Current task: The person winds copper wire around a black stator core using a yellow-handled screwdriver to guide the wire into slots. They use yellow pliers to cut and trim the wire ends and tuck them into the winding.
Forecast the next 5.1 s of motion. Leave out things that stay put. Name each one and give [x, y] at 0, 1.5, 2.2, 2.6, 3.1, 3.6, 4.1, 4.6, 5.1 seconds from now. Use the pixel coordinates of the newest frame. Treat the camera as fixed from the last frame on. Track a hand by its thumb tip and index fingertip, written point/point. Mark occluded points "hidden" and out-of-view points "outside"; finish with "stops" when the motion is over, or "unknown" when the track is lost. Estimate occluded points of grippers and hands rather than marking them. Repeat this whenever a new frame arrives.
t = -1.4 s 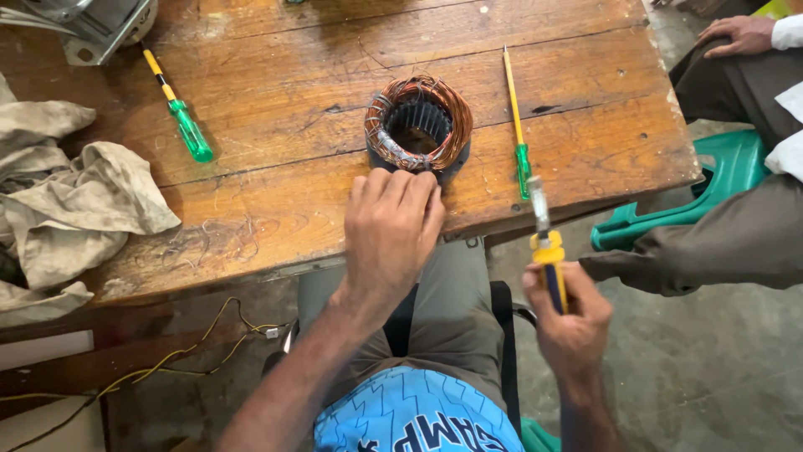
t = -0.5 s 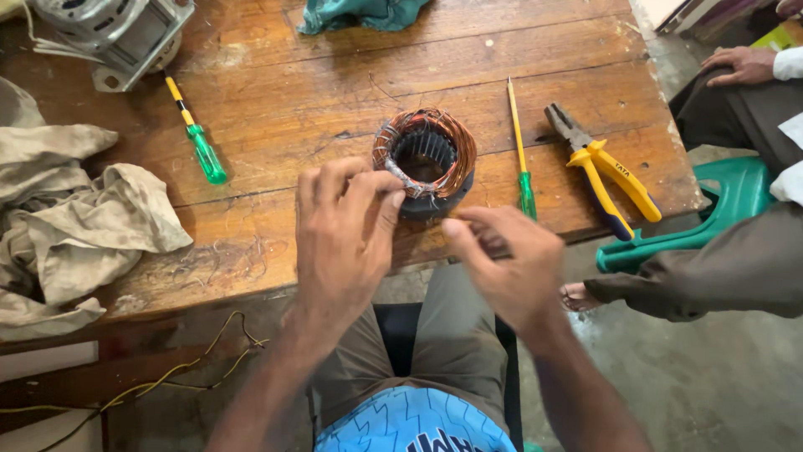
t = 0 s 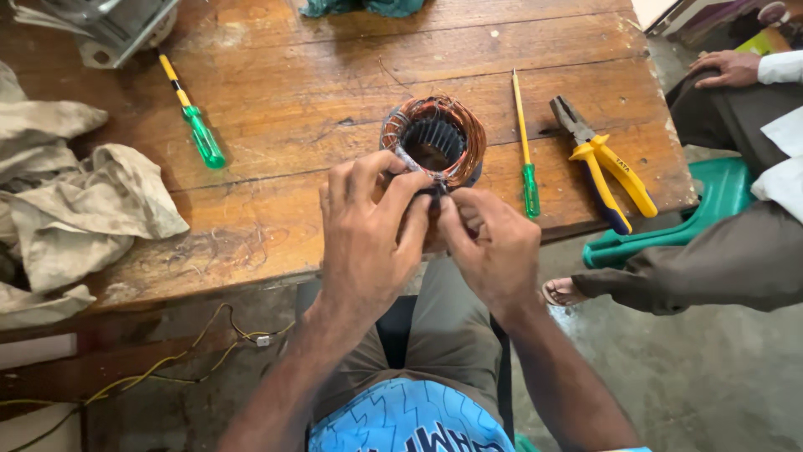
long yellow screwdriver with green handle: [524, 146] [596, 250] [553, 273] [552, 254] [520, 119] [472, 208] [669, 342] [636, 266] [595, 203]
left hand: [426, 206]/[426, 179] [437, 203]/[425, 157] [455, 210]/[428, 166] [456, 215]/[429, 167] [392, 211]/[421, 167] [384, 196]/[419, 168] [440, 197]/[438, 180] [429, 180]/[422, 166] [434, 200]/[428, 193]
right hand: [446, 201]/[455, 191] [673, 294]/[668, 280] [594, 319]/[596, 309] [601, 292]/[596, 289] [572, 82]/[569, 83] [462, 130]/[452, 129] [728, 280]/[731, 254] [754, 301]/[740, 259] [676, 210]/[691, 181]

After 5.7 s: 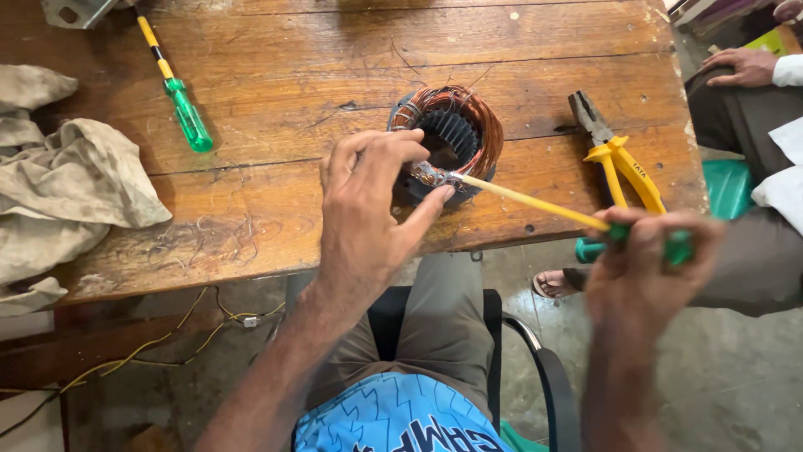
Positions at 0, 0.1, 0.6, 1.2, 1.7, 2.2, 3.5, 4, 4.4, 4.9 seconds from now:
long yellow screwdriver with green handle: [571, 215] [551, 226] [542, 216] [430, 250] [572, 128] hidden [574, 238] [567, 265] [553, 242] [562, 234]
left hand: [444, 194]/[423, 158] [445, 193]/[421, 153] [431, 193]/[425, 154] [428, 190]/[423, 153] [425, 194]/[424, 147] [402, 179]/[402, 120] [437, 185]/[440, 167] [413, 152]/[423, 145] [422, 144]/[433, 120] [519, 155]/[516, 129]
right hand: [646, 227]/[650, 230] [621, 246]/[615, 242] [554, 245]/[550, 236] [425, 270]/[410, 296] [699, 46]/[679, 62] [252, 102]/[187, 35] [656, 260]/[608, 250] [665, 291]/[602, 290] [642, 263]/[583, 253] [642, 232]/[589, 241]

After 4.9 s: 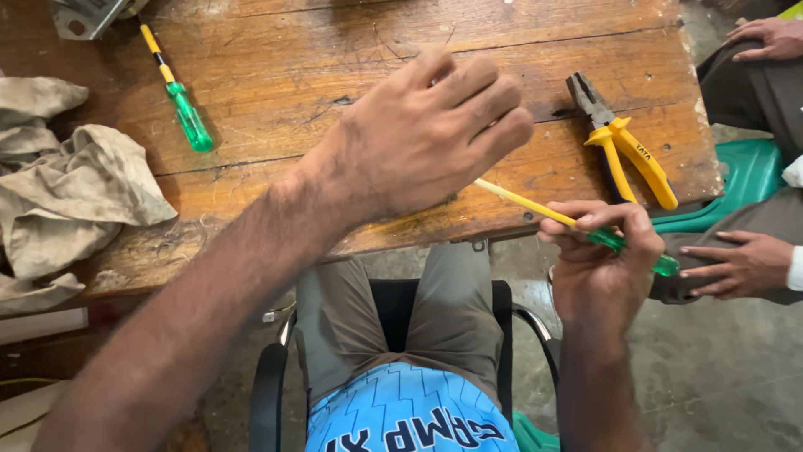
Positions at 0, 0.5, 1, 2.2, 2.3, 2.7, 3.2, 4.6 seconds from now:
long yellow screwdriver with green handle: [565, 221] [524, 246] [683, 373] [586, 212] [592, 204] [580, 184] [531, 201] [565, 188]
left hand: [509, 139]/[504, 113] [397, 125]/[379, 109] [450, 184]/[450, 151] [425, 182]/[423, 149] [426, 182]/[422, 149] [433, 185]/[407, 102] [431, 184]/[402, 96] [428, 183]/[401, 90]
right hand: [648, 216]/[592, 227] [571, 205]/[561, 234] [751, 288]/[724, 347] [679, 198]/[613, 216] [689, 190]/[621, 211] [649, 155]/[618, 179] [573, 196]/[564, 211] [623, 172]/[604, 188]

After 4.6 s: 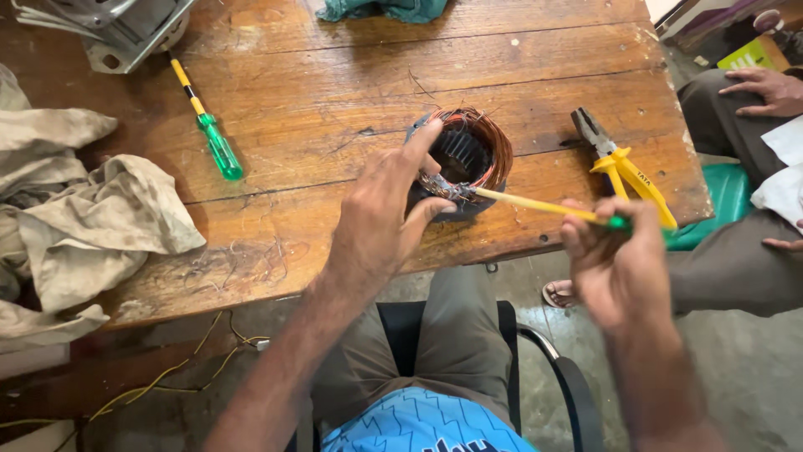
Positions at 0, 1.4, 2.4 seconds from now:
long yellow screwdriver with green handle: [571, 212] [537, 235] [494, 243]
left hand: [453, 209]/[434, 125] [443, 221]/[433, 147] [444, 217]/[434, 155]
right hand: [624, 197]/[609, 212] [578, 230]/[565, 239] [507, 259]/[496, 274]

